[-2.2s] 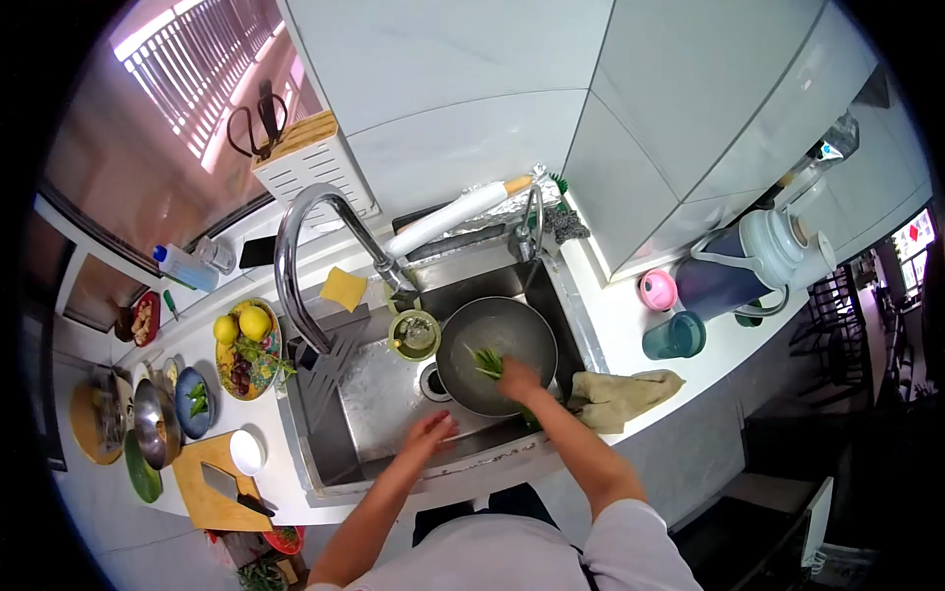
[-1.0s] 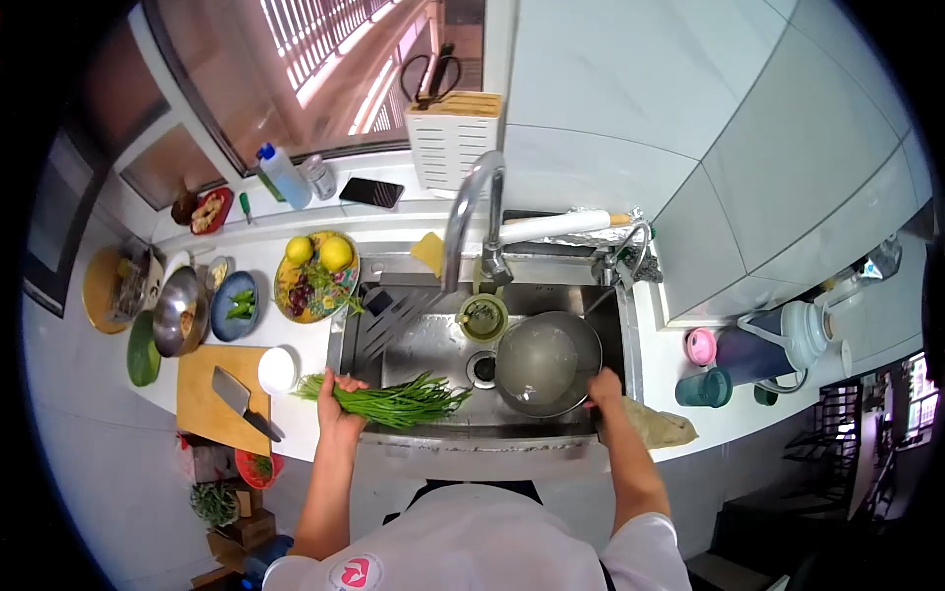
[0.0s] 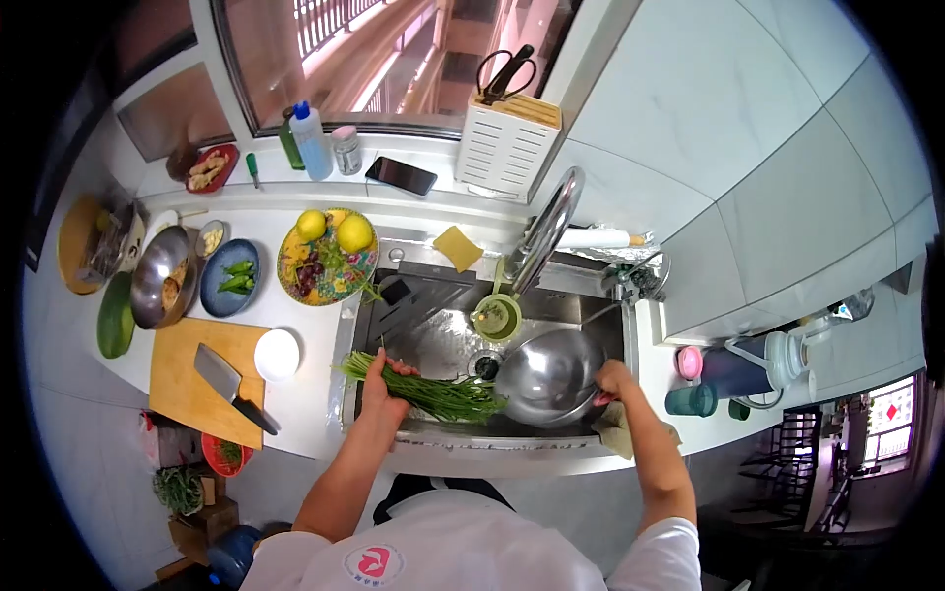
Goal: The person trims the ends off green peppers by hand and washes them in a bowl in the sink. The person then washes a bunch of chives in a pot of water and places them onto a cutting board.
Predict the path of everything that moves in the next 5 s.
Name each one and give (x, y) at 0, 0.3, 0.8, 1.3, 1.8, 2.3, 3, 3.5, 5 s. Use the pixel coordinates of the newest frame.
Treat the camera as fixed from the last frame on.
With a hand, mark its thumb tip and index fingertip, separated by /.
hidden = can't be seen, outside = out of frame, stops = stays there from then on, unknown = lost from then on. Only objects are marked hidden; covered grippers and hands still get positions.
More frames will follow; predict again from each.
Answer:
bunch of green chives: (425, 392) (455, 379) (502, 389) (513, 394) (505, 393) (505, 389) (478, 387) (489, 393) (468, 395)
large steel washing bowl: (551, 378) (505, 383) (491, 374) (485, 373) (481, 376) (483, 375) (475, 373) stops
left hand: (381, 347)/(387, 364) (411, 340)/(419, 356) (468, 350)/(473, 365) (493, 382)/(484, 389) (426, 377)/(406, 354) (428, 382)/(427, 365) (445, 384)/(454, 390) (442, 354)/(462, 353) (456, 381)/(459, 385)
right hand: (597, 384)/(601, 380) (547, 404)/(544, 403) (543, 376)/(553, 360) (543, 294)/(542, 274) (522, 378)/(521, 364) (489, 399)/(502, 368) (465, 365)/(473, 352) (445, 379)/(452, 368) (459, 405)/(462, 386)

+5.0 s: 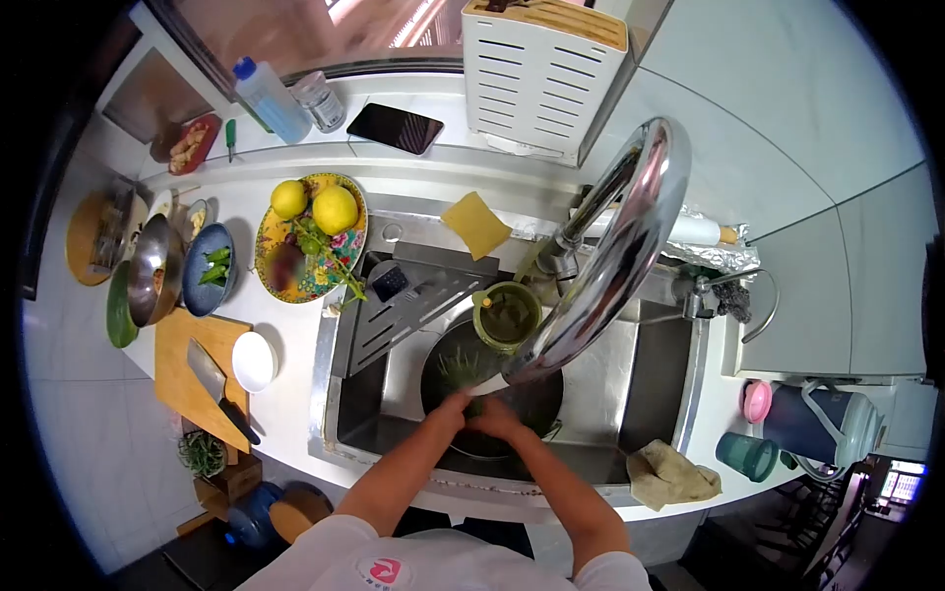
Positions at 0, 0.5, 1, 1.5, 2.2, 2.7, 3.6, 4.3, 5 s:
bunch of green chives: (484, 405) (481, 401) (490, 407) (492, 407) (474, 400) (476, 404) (474, 393) (496, 395) (473, 389)
left hand: (473, 384)/(477, 386) (477, 386)/(462, 377) (494, 373)/(471, 344) (495, 388)/(493, 387) (455, 370)/(469, 378) (455, 368)/(472, 377) (453, 377)/(463, 385) (472, 368)/(489, 370) (458, 371)/(462, 377)
right hand: (469, 421)/(479, 394) (511, 417)/(514, 407) (510, 398)/(511, 379) (489, 385)/(499, 376) (479, 393)/(490, 369) (491, 405)/(492, 390) (474, 365)/(480, 352) (481, 364)/(489, 359) (480, 396)/(489, 376)

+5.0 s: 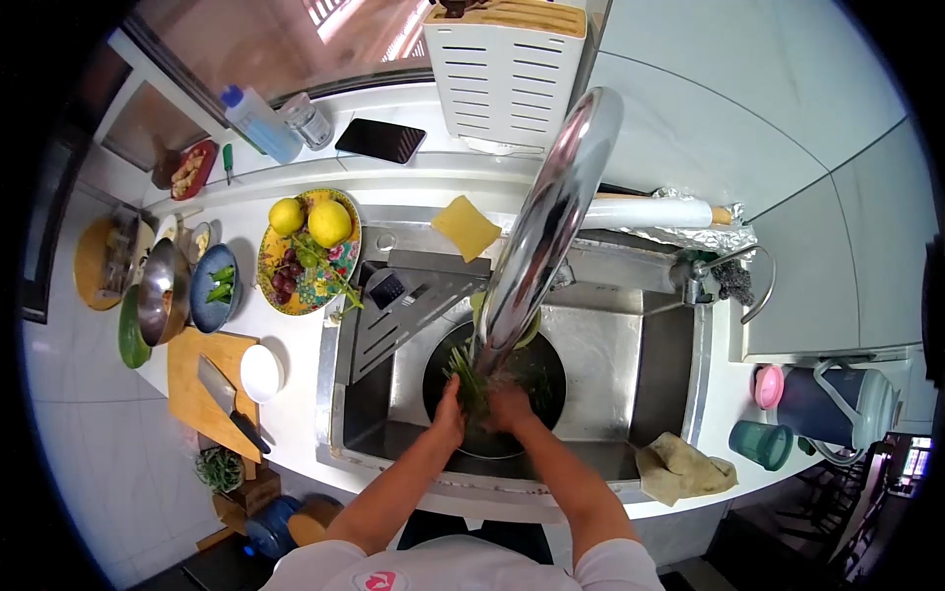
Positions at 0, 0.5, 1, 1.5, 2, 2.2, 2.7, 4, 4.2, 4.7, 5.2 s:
bunch of green chives: (475, 390) (475, 385) (466, 405) (481, 410) (491, 401) (473, 401) (477, 438) (514, 432) (518, 436) (424, 450) (173, 398)
left hand: (458, 373)/(464, 379) (476, 394)/(478, 401) (478, 387)/(479, 395) (467, 378)/(457, 375) (481, 402)/(476, 389) (473, 406)/(470, 402) (491, 438)/(497, 419) (493, 425)/(504, 400) (494, 429)/(505, 408) (389, 450)/(399, 427) (164, 410)/(163, 388)
right hand: (484, 398)/(493, 377) (482, 414)/(496, 394) (495, 442)/(491, 417) (527, 411)/(517, 393) (565, 417)/(560, 409) (572, 419)/(567, 411) (517, 435)/(504, 403) (552, 440)/(553, 426) (551, 445)/(554, 430) (450, 472)/(463, 454) (186, 405)/(184, 387)

